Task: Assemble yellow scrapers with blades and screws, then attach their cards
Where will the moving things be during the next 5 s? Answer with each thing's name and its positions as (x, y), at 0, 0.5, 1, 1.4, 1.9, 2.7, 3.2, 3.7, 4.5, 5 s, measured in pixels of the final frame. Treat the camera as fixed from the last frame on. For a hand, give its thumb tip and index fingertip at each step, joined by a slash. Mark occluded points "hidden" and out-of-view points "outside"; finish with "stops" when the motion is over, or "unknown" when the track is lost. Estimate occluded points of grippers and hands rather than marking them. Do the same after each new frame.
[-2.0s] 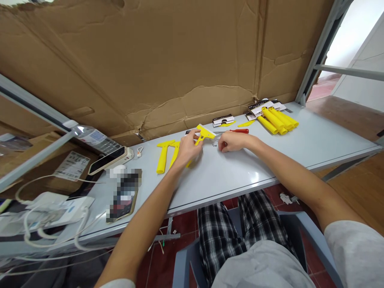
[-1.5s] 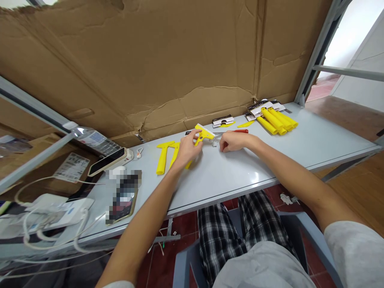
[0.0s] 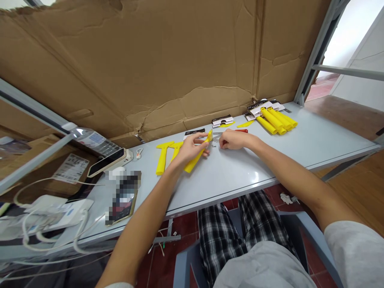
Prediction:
yellow scraper: (199, 154) (207, 151) (210, 153) (211, 154) (211, 155) (209, 151) (204, 148) stops
red-handled screwdriver: (235, 130) (235, 130) (235, 130) (235, 130) (235, 130) (235, 130) (231, 133) (234, 109) stops
small screw: hidden hidden hidden hidden hidden (211, 133) (203, 130) (201, 129) hidden hidden
left hand: (210, 143)/(209, 135) (215, 139)/(209, 135) (219, 140)/(214, 136) (220, 140)/(214, 136) (220, 140)/(213, 137) (216, 140)/(214, 136) (208, 137)/(205, 134) stops
right hand: (225, 148)/(223, 150) (219, 130)/(217, 131) (214, 131)/(214, 132) (213, 133)/(213, 134) (214, 133)/(213, 134) (228, 121)/(230, 124) (235, 139)/(236, 133) (236, 99)/(239, 95) (250, 89)/(242, 84) (247, 92)/(240, 86)

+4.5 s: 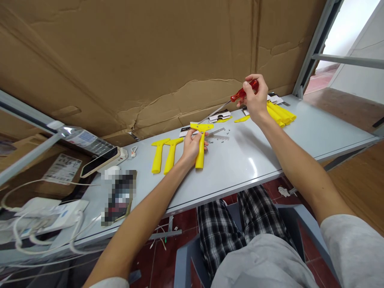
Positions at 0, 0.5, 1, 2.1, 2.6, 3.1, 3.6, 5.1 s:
red-handled screwdriver: (233, 98) (231, 101) (226, 105) stops
right hand: (247, 80)/(239, 76) (244, 83)/(237, 78) (234, 91)/(234, 80) (230, 96)/(234, 63) (230, 97)/(228, 78) (234, 94)/(229, 79) (228, 95)/(229, 76) (231, 94)/(229, 70)

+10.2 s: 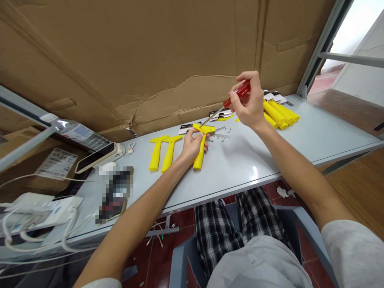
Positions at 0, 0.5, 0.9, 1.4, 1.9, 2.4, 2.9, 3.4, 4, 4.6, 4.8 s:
right hand: (231, 93)/(234, 78) (228, 95)/(232, 79) (227, 96)/(233, 75) (227, 96)/(233, 78) (225, 97)/(231, 76) (228, 94)/(232, 70) (237, 92)/(233, 70) (232, 90)/(231, 75) (230, 92)/(232, 74) (229, 93)/(232, 78) (230, 90)/(232, 85)

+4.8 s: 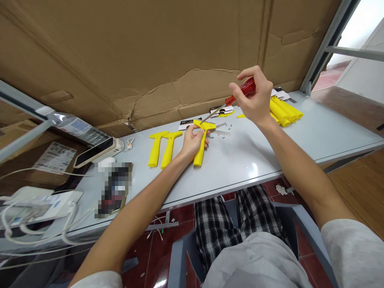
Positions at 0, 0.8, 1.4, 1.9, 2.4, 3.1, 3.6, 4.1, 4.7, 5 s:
right hand: (232, 84)/(235, 79) (231, 88)/(236, 72) (240, 80)/(237, 76) (227, 89)/(238, 64) unknown

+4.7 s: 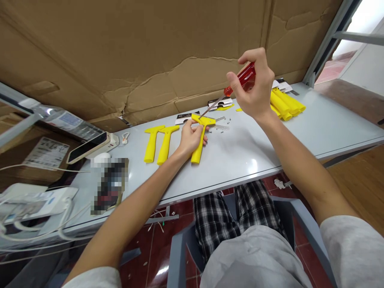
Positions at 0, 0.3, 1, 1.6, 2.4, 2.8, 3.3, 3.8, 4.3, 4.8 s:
red-handled screwdriver: (228, 91) (226, 89) (224, 86) (222, 86) (221, 86) (222, 88) (221, 87) (221, 87) (223, 88) (226, 85)
right hand: (227, 75)/(235, 65) (224, 80)/(234, 56) (238, 75)/(238, 37) (242, 65)/(244, 44) (244, 61)/(239, 46) (237, 60)/(241, 51) (241, 63)/(241, 51) (239, 63)/(238, 48) (240, 61)/(243, 56) (238, 60)/(242, 56)

